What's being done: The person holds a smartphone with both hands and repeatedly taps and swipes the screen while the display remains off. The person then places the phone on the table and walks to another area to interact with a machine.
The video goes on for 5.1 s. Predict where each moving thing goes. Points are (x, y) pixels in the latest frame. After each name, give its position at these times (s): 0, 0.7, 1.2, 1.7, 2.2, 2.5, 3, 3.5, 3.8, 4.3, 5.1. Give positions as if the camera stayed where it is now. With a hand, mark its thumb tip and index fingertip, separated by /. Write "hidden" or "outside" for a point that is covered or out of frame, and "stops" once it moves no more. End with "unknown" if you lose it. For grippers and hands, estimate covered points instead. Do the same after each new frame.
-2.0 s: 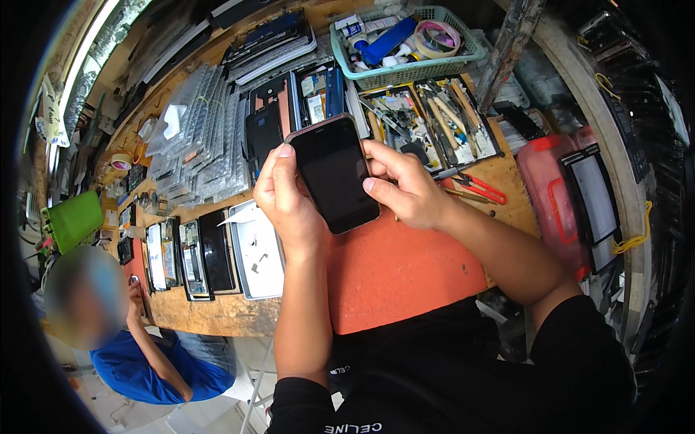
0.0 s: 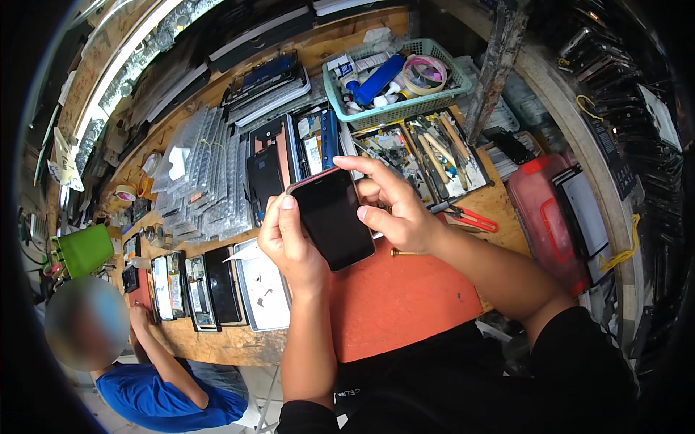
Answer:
black-screen smartphone: (331, 218) (327, 214) (333, 215) (332, 213) (323, 211) (322, 210) (320, 210) (318, 211) (321, 211) (321, 211) (334, 216)
left hand: (285, 197)/(307, 194) (282, 193)/(303, 192) (287, 194)/(307, 194) (284, 192)/(304, 193) (271, 194)/(290, 189) (271, 192)/(292, 184) (268, 193)/(287, 188) (269, 190)/(289, 186) (270, 189)/(290, 186) (271, 190)/(292, 189) (283, 190)/(306, 192)
right hand: (366, 216)/(340, 159) (360, 226)/(340, 153) (355, 222)/(345, 154) (346, 231)/(346, 144) (353, 234)/(339, 143) (356, 238)/(340, 145) (359, 235)/(337, 143) (366, 238)/(334, 146) (366, 235)/(335, 145) (367, 229)/(334, 149) (360, 207)/(346, 161)

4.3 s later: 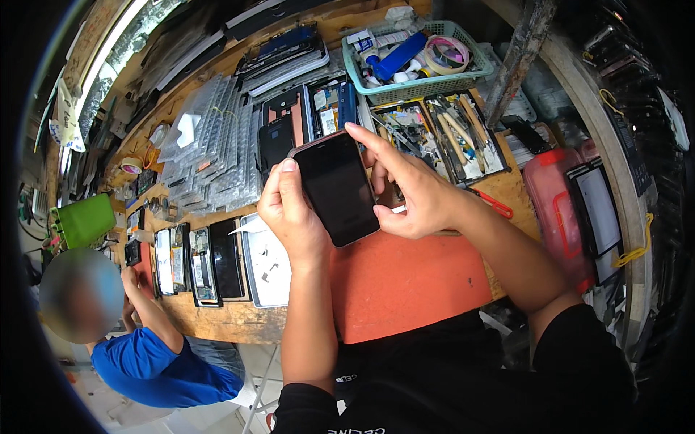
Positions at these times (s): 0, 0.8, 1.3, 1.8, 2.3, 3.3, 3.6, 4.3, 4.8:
black-screen smartphone: (336, 187) (349, 192) (339, 190) stops
left hand: (284, 163)/(307, 163) (297, 163)/(322, 166) (286, 165)/(312, 168) (289, 165)/(313, 164) (294, 165)/(317, 166) (289, 162)/(314, 160) stops
right hand: (382, 209)/(354, 123) (377, 185)/(365, 136) (374, 211)/(352, 129) (376, 209)/(353, 127) (373, 202)/(357, 125) (372, 204)/(356, 124) (373, 210)/(355, 124) (369, 193)/(358, 124) (363, 209)/(357, 120)

